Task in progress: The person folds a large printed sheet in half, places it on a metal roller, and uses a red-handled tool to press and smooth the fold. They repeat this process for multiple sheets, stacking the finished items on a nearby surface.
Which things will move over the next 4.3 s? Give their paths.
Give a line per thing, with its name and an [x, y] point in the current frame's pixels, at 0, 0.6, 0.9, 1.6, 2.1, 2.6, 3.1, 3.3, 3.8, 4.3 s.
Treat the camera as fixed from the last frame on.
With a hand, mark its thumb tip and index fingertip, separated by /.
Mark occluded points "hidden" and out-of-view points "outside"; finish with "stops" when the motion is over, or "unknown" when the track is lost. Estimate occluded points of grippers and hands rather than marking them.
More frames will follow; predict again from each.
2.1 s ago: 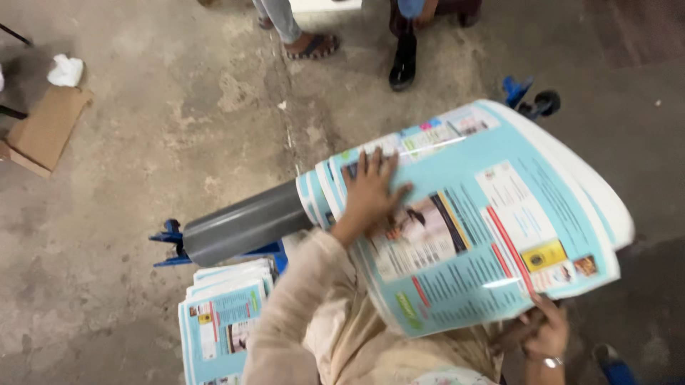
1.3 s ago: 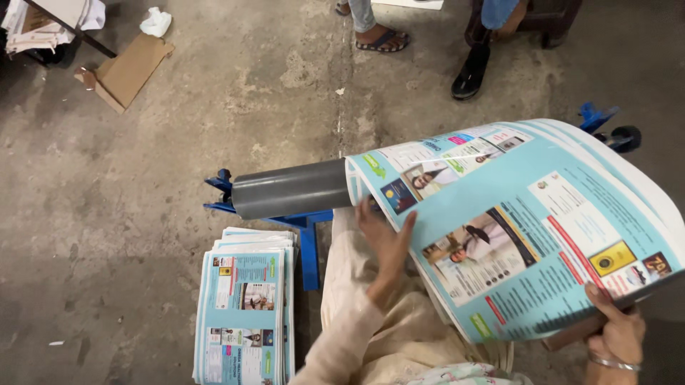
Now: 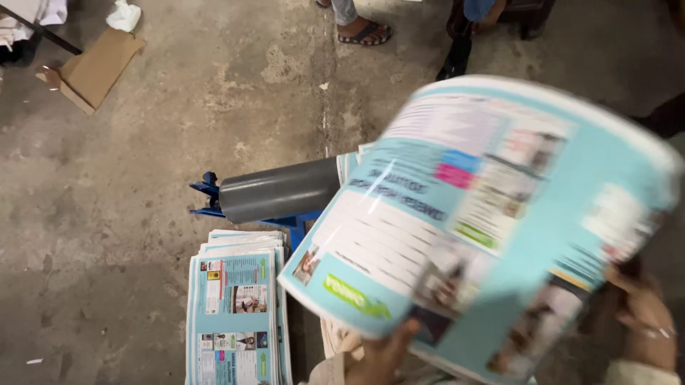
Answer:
bunch of light-blue printed sheets: [482, 225] [494, 230] [506, 245] [514, 275] [497, 321] [555, 360] [330, 341] [369, 257] [359, 241] [375, 245]
long red blade tool with wooden handle: [626, 267] [621, 278] [657, 287] hidden hidden hidden [580, 228] [540, 251] [431, 314] [431, 314]
left hand: [412, 312]/[400, 285] [432, 229]/[424, 171] [450, 225]/[442, 176] [420, 101]/[434, 105] [415, 146]/[453, 171] [302, 272]/[313, 257] [257, 255]/[256, 238] [249, 254]/[245, 238] [244, 253]/[245, 230] [263, 272]/[260, 250]
right hand: [600, 263]/[600, 242] [594, 260]/[609, 239] [632, 284]/[629, 280] [663, 288]/[659, 265] [678, 293]/[670, 274] [595, 276]/[591, 267] [562, 231]/[552, 225] [548, 296]/[538, 296] [453, 193]/[453, 130] [501, 169]/[500, 132]

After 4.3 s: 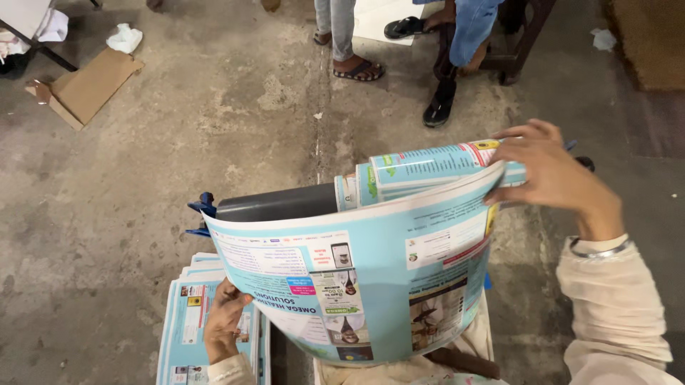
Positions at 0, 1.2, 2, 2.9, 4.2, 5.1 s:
bunch of light-blue printed sheets: [369, 273] [390, 226] [384, 222] [367, 248] [400, 204] [363, 217]
left hand: [252, 299]/[251, 276] [275, 269]/[262, 259] [290, 307]/[287, 293] [333, 333]/[324, 317] [397, 220]/[393, 189] [230, 235]/[217, 208]
right hand: [489, 204]/[487, 170] [514, 196]/[520, 177] [498, 204]/[521, 196] [403, 190]/[380, 165] [446, 232]/[445, 222] [484, 239]/[480, 227]

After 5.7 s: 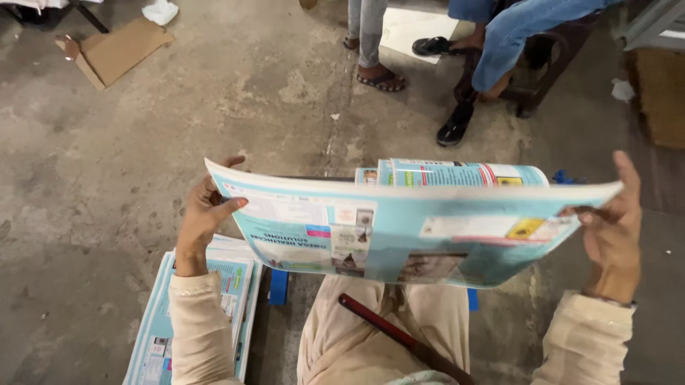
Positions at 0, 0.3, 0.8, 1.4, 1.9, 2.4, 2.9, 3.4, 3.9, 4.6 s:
bunch of light-blue printed sheets: [396, 230] [397, 245] [406, 221] [426, 247] [406, 240] [405, 212] [401, 187] [357, 212] [379, 227] [236, 280]
left hand: [244, 202]/[239, 180] [238, 244]/[255, 201] [340, 173]/[331, 126] [346, 173]/[369, 140] [307, 145]/[307, 126] [276, 205]/[271, 185] [291, 254]/[292, 254] [316, 298]/[318, 301] [324, 320]/[323, 316] outside
right hand: [589, 218]/[608, 169] [525, 242]/[528, 215] [463, 246]/[467, 252] [499, 272]/[499, 262] [508, 255]/[508, 250] [519, 247]/[523, 230] [493, 244]/[504, 231] [436, 245]/[452, 226] [496, 189]/[508, 161] [312, 236]/[301, 213]

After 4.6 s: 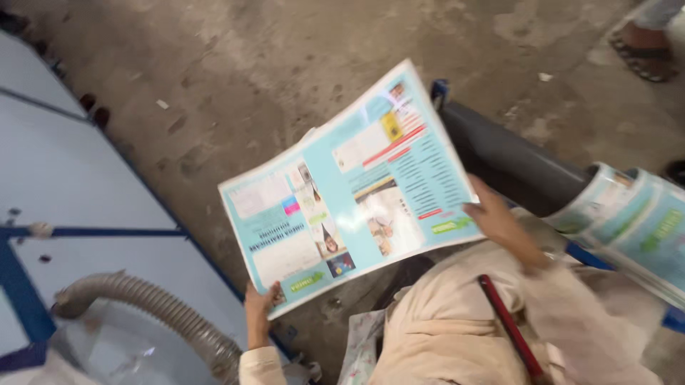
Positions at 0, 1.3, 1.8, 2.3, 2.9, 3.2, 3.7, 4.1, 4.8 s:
bunch of light-blue printed sheets: [348, 198] [322, 211] stops
long red blade tool with wooden handle: [514, 332] [514, 332] [516, 344] outside outside outside outside outside outside
roll of light-blue printed sheets: [637, 225] [637, 225] [670, 233] [637, 229] [619, 225] [628, 219] [612, 228] [617, 222] [621, 228]
grey metal roller: [508, 160] [508, 160] [459, 149] [464, 151] [488, 161] [490, 158] [486, 163] [483, 159] [480, 161]
left hand: [278, 281]/[270, 275] [344, 272]/[331, 272] [562, 227]/[554, 189] [639, 222]/[633, 179] [684, 266]/outside [662, 281]/outside [667, 285]/outside [644, 282]/outside [643, 286]/[674, 221]
right hand: [462, 205]/[462, 175] [494, 228]/[487, 225] outside/[551, 369] outside outside outside outside outside [673, 334]/[676, 333]

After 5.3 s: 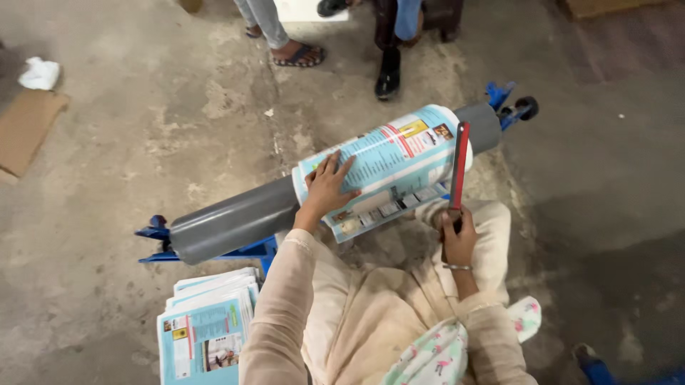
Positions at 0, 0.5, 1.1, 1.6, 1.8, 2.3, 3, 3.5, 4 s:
long red blade tool with wooden handle: [458, 182] [364, 227] [344, 190] [362, 193] [369, 226] [353, 203] [357, 198] [361, 206] [370, 200]
roll of light-blue printed sheets: [383, 166] [393, 162] [391, 161] [395, 162] [397, 162] [401, 160] [396, 160] [398, 160] [402, 159]
grey metal roller: [236, 219] [229, 224] [228, 227] [222, 230] [222, 230] [222, 228] [221, 232] [220, 230] [223, 226]
left hand: [361, 197]/[353, 159] [323, 167]/[323, 159] [327, 186]/[327, 160] [322, 205]/[331, 160] [313, 217]/[332, 164] [315, 207]/[334, 164] [329, 189]/[330, 167] [324, 190]/[331, 169] [327, 195]/[333, 171]
right hand: [447, 216]/[452, 207] [397, 240]/[383, 221] [385, 176]/[364, 172] [408, 191]/[398, 180] [412, 233]/[401, 216] [395, 198]/[376, 188] [398, 196]/[378, 185] [395, 198]/[376, 190] [400, 197]/[387, 190]

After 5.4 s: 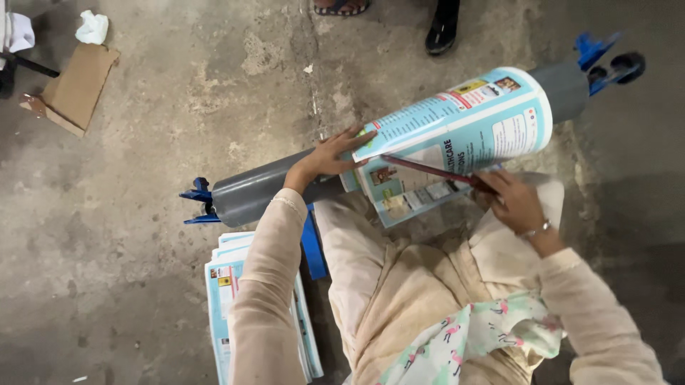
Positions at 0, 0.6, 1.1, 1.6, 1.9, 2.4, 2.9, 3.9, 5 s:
long red blade tool with wooden handle: [444, 174] [441, 153] [594, 92] [550, 125] [541, 130] [428, 191] [372, 262] [530, 108] [574, 50]
roll of light-blue printed sheets: [449, 134] [450, 125] [435, 122] [442, 118] [439, 122] [437, 122] [435, 129] [426, 124] [436, 111]
grey metal roller: [259, 192] [262, 185] [267, 186] [280, 177] [279, 182] [276, 182] [275, 180] [270, 177] [269, 176]
left hand: [364, 168]/[374, 134] [369, 166]/[380, 142] [361, 185]/[381, 142] [413, 162]/[402, 120] [399, 160]/[403, 121] [408, 159]/[408, 118] [400, 138]/[401, 109] [384, 121]/[380, 104] [371, 132]/[377, 94]
right hand: [482, 192]/[478, 170] [483, 164]/[459, 142] [618, 137]/[632, 119] [532, 150]/[517, 152] [531, 154]/[514, 151] [423, 203]/[417, 203] [384, 282]/[378, 267] [471, 142]/[504, 128] [531, 86]/[537, 100]

